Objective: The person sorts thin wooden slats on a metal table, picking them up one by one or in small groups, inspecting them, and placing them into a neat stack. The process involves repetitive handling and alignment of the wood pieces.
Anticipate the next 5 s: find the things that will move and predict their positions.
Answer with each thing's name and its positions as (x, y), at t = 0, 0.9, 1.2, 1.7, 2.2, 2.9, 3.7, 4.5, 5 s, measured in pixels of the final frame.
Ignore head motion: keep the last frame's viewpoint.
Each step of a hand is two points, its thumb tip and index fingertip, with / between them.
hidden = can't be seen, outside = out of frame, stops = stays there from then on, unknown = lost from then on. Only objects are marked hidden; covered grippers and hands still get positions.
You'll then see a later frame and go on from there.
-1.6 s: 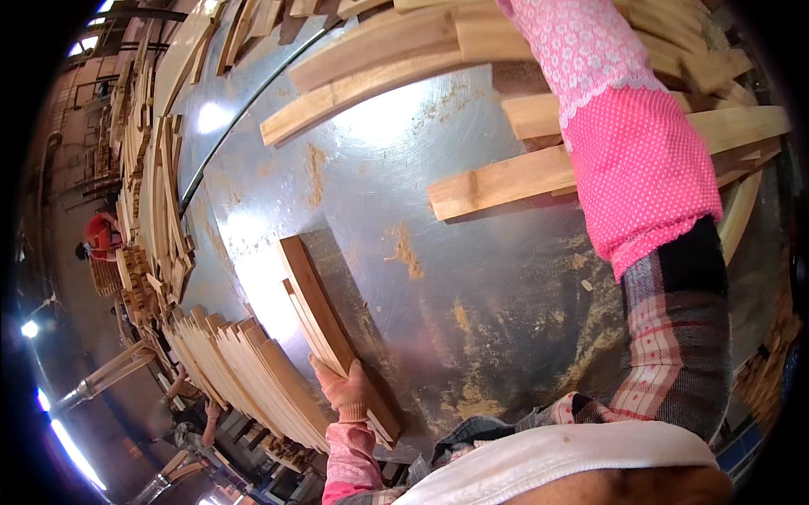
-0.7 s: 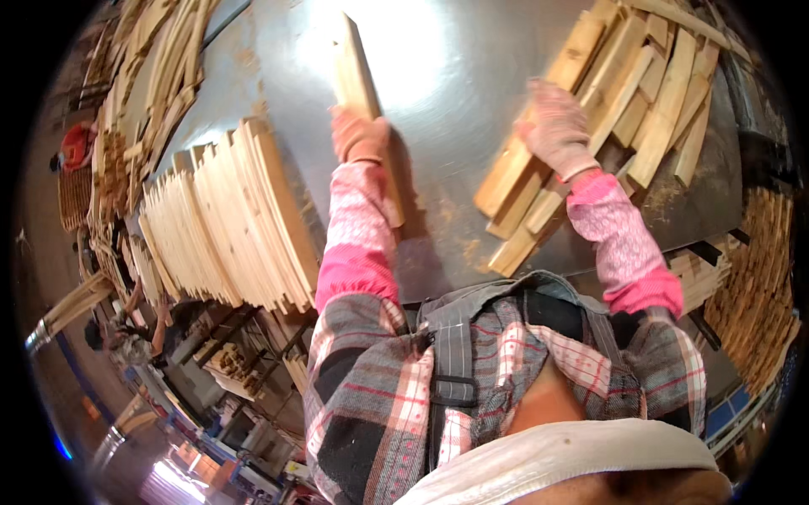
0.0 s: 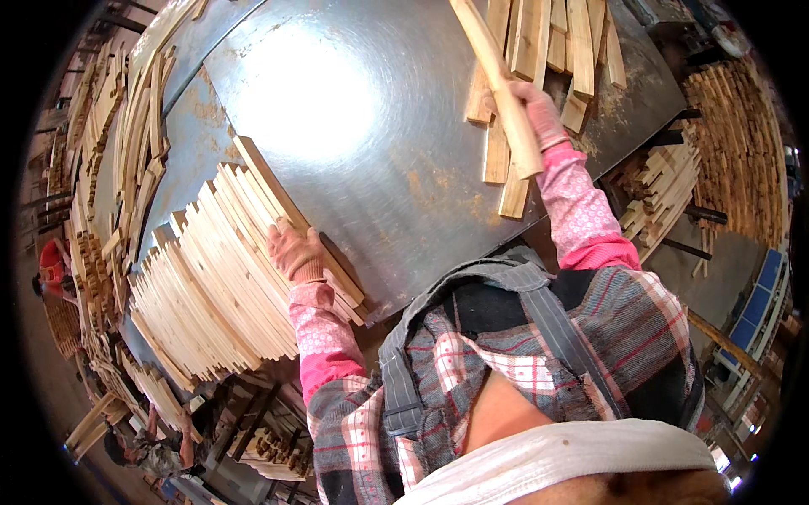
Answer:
pair of wooden slats: (297, 221) (283, 202) (283, 202) (283, 202) (283, 202) (283, 202) hidden hidden hidden
pale wooden slat: (501, 86) (446, 128) (368, 156) (372, 123) (346, 151) (287, 208) (258, 170) stops
tan wooden slat: (488, 57) (488, 57) (498, 49) (392, 116) (359, 146) (306, 198) (268, 153) stops
light wooden slat: hidden hidden hidden hidden hidden outside outside (326, 17) (351, 44)
pair of curved wooden slats: hidden hidden hidden (537, 87) (540, 78) (519, 18) (526, 20) (522, 66) (520, 101)
left hand: (309, 231)/(278, 218) (395, 161)/(386, 157) (377, 172)/(372, 172) (404, 157)/(376, 152) (389, 183)/(364, 180) (328, 203)/(301, 192) outside (313, 79)/(305, 76) (346, 98)/(324, 89)
right hand: (512, 84)/(497, 87) (461, 138)/(452, 130) (451, 118)/(483, 96) (420, 212)/(423, 177) (530, 131)/(535, 130) (461, 77)/(481, 66) (510, 90)/(543, 65) (560, 97)/(521, 101) (555, 172)/(530, 157)

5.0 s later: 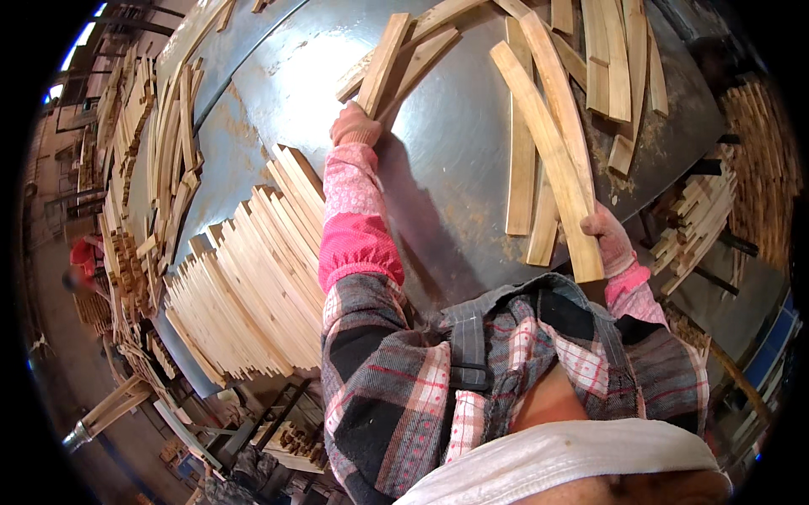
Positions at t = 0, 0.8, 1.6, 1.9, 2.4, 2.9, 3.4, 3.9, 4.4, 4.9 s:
light wooden slat: (383, 66) (397, 54) (364, 212) (369, 241) (380, 239) (358, 235) (347, 225) hidden hidden hidden
long curved wooden slat: (423, 25) (406, 41) (373, 208) (374, 236) (385, 232) (370, 231) (359, 220) hidden hidden hidden
pair of curved wooden slats: (559, 145) (467, 143) (418, 182) (419, 209) (405, 216) (382, 225) (373, 217) hidden hidden hidden
long yellowish wooden slat: (545, 208) (545, 208) (545, 208) (545, 208) (545, 208) (545, 208) (545, 208) (545, 208) (569, 166) (562, 184)
curved tan wooden slat: (562, 48) (562, 48) (562, 48) (562, 48) (562, 48) (424, 106) (396, 217) (395, 217) hidden hidden
thin pale wooden slat: hidden hidden hidden hidden (553, 89) (553, 89) (553, 89) (478, 110) (411, 219) (435, 257)
left hand: (381, 121)/(358, 111) (395, 89)/(376, 76) (375, 223)/(395, 205) (370, 238)/(389, 226) (408, 244)/(369, 233) (396, 234)/(368, 217) (403, 213)/(374, 186) (397, 202)/(364, 179) (416, 193)/(399, 168) (415, 212)/(406, 190)
right hand: (587, 222)/(565, 200) (487, 235)/(490, 216) (474, 240)/(460, 226) (463, 263)/(461, 261) (450, 261)/(448, 236) (464, 124)/(458, 93) (442, 214)/(450, 194) (483, 202)/(496, 176) (552, 255)/(575, 217) (546, 222)/(578, 191)

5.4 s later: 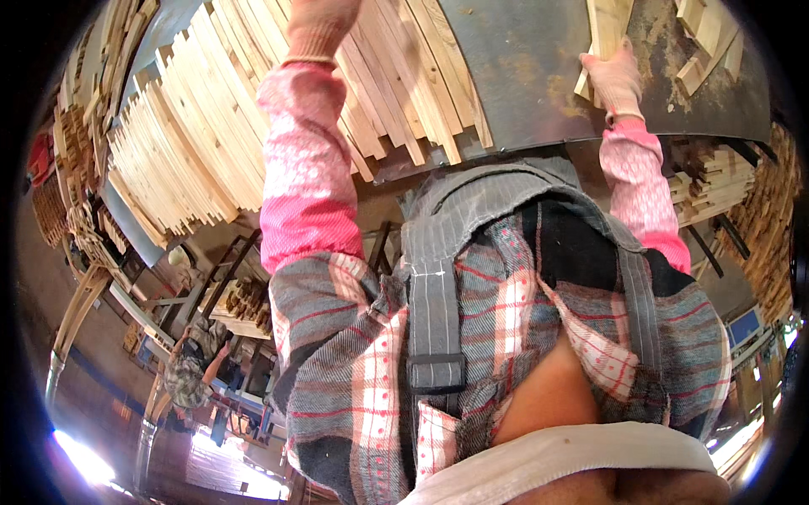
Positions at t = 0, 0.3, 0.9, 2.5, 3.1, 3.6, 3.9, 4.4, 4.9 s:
flat yellowish wooden slat: (603, 28) (510, 56) outside (449, 20) hidden hidden hidden hidden hidden
long yellowish wooden slat: (612, 38) (528, 58) outside (466, 17) hidden hidden hidden hidden hidden
narrow wooden slat: hidden hidden hidden (550, 6) (249, 98) stops
short wooden slat: hidden hidden hidden hidden (744, 76) (725, 37) (704, 188) (679, 179) hidden
left hand: outside outside (507, 19)/outside (202, 371)/(197, 343) (147, 112)/(177, 77) unknown
right hand: (583, 55)/(617, 44) (521, 97)/(506, 78) unknown

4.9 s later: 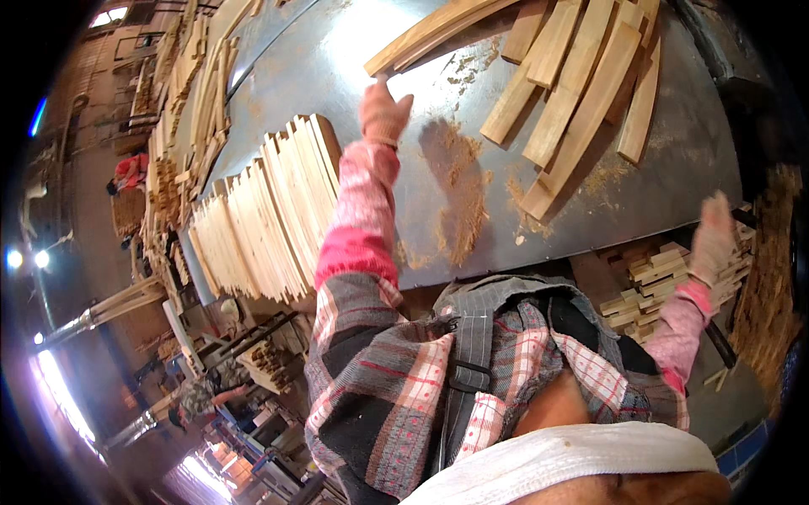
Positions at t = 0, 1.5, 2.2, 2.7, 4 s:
wide arched wooden slat: (436, 30) (430, 142) (389, 230) (448, 187) (372, 145)
arched wooden slat: (453, 33) (488, 173) (514, 178) (466, 195) (364, 134)
row of stacked wooden slats: (265, 215) (265, 215) (265, 215) (265, 215) (244, 246)
left hand: (413, 96)/(384, 77) (449, 193)/(441, 181) (355, 219)/(359, 207) (442, 161)/(440, 150) (248, 259)/(243, 262)
right hand: (709, 208)/(720, 199) (504, 203)/(504, 200) (523, 175)/(516, 164) (490, 225)/(498, 212) (390, 152)/(414, 149)

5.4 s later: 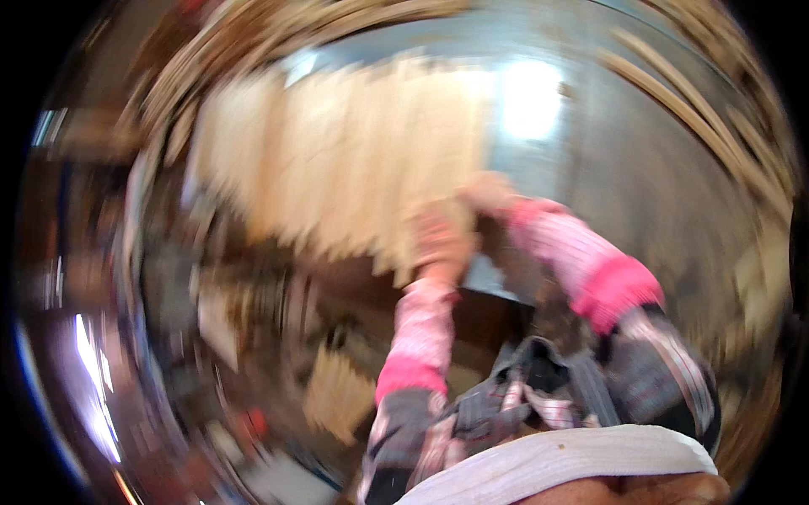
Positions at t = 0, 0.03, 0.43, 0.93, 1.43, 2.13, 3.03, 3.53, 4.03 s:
wide arched wooden slat: (470, 158) (470, 151) (463, 174) hidden hidden hidden hidden hidden hidden
arched wooden slat: (483, 151) (482, 147) (475, 180) hidden hidden hidden hidden hidden hidden
pale curved wooden slat: hidden hidden (665, 55) (665, 55) (631, 34) (714, 148) (593, 276) (560, 245) (556, 233)
knotty wooden slat: hidden hidden (692, 120) (692, 120) (692, 120) (692, 120) (601, 202) (558, 235) (466, 198)
knotty curved wooden slat: hidden hidden (745, 160) (687, 136) (607, 260) (607, 260) (584, 183) (538, 216) (463, 200)
small bunch of wooden slats: hidden hidden (747, 137) (747, 137) (751, 132) (732, 203) (734, 224) stops
left hand: (466, 235)/(440, 212) (469, 235)/(442, 210) (548, 195)/(531, 164) (580, 177)/(557, 154) (564, 50)/(532, 49) (622, 133)/(608, 130) (536, 304)/(548, 279) (558, 267)/(528, 260) (466, 239)/(446, 220)
right hand: (461, 216)/(468, 211) (467, 210)/(473, 204) (651, 143)/(656, 137) (634, 110)/(635, 111) (723, 105)/(726, 103) (710, 192)/(711, 182) (604, 261)/(617, 219) (547, 297)/(550, 266) (695, 310)/(711, 314)

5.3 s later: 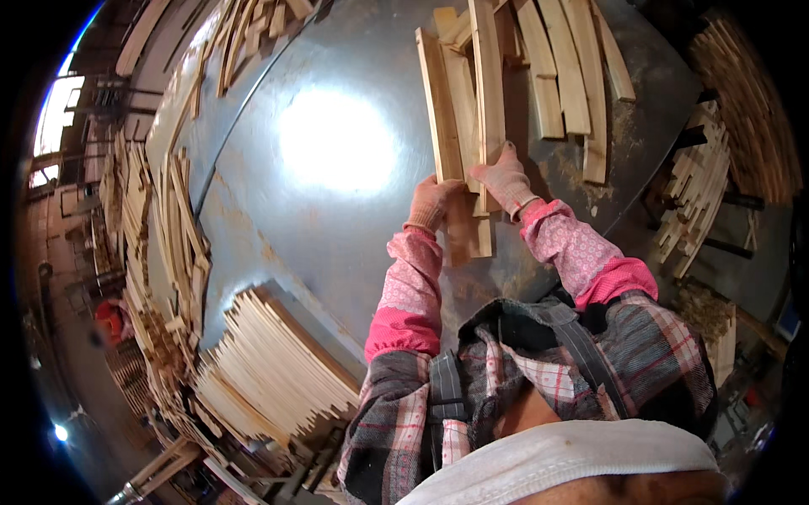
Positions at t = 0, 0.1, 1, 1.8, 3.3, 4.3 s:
small bunch of wooden slats: (442, 126) (428, 159) (366, 296) (317, 338) (325, 348) (325, 348)
long pale wooden slat: (488, 101) (464, 114) (384, 281) (325, 334) (332, 345) (332, 345)
thick wooden slat: hidden hidden (459, 212) (459, 212) (435, 239) (354, 281)
broad pale wooden slats: (465, 120) (465, 120) (465, 120) (465, 120) (493, 234) (356, 265)
left hand: (459, 182)/(457, 182) (446, 212)/(447, 208) (410, 323)/(392, 317) (345, 316)/(318, 312) (461, 288)/(429, 261) (383, 288)/(352, 288)
right hand: (475, 172)/(505, 146) (470, 205)/(490, 178) (423, 342)/(433, 326) (468, 176)/(490, 160) (480, 246)/(503, 212) (405, 321)/(398, 304)

